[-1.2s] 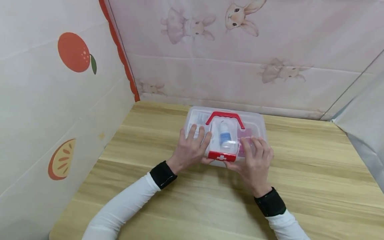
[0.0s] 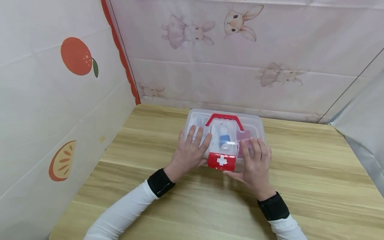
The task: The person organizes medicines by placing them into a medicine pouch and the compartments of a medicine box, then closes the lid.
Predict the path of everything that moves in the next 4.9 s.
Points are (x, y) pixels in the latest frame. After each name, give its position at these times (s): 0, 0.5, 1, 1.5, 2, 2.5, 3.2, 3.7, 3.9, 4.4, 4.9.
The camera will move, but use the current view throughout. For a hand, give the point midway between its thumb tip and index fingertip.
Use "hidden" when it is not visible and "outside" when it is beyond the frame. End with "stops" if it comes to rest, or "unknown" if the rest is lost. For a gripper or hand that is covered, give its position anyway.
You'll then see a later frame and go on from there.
clear plastic medicine box with red handle and latch: (224, 139) (225, 139) (224, 139) (224, 139) (224, 139) (224, 137) (224, 137) (223, 138) (224, 139) (223, 139) (218, 143)
left hand: (206, 146) (208, 152) (215, 148) (216, 146) (216, 146) (217, 147) (217, 145) (217, 148) (217, 148) (198, 147) (191, 150)
right hand: (231, 155) (230, 152) (226, 150) (224, 148) (224, 147) (223, 148) (223, 146) (223, 150) (225, 152) (249, 150) (244, 155)

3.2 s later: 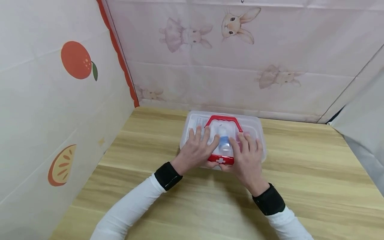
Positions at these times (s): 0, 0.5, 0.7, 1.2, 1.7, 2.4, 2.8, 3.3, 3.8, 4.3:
clear plastic medicine box with red handle and latch: (223, 140) (222, 142) (222, 142) (221, 143) (217, 147) (203, 131) (198, 122) stops
left hand: (216, 148) (216, 151) (215, 151) (196, 150) (189, 153) (180, 137) (178, 128) (177, 128) (175, 125) (168, 144)
right hand: (222, 149) (222, 153) (223, 155) (247, 153) (242, 157) (228, 133) (222, 122) (221, 121) (223, 123) (241, 151)

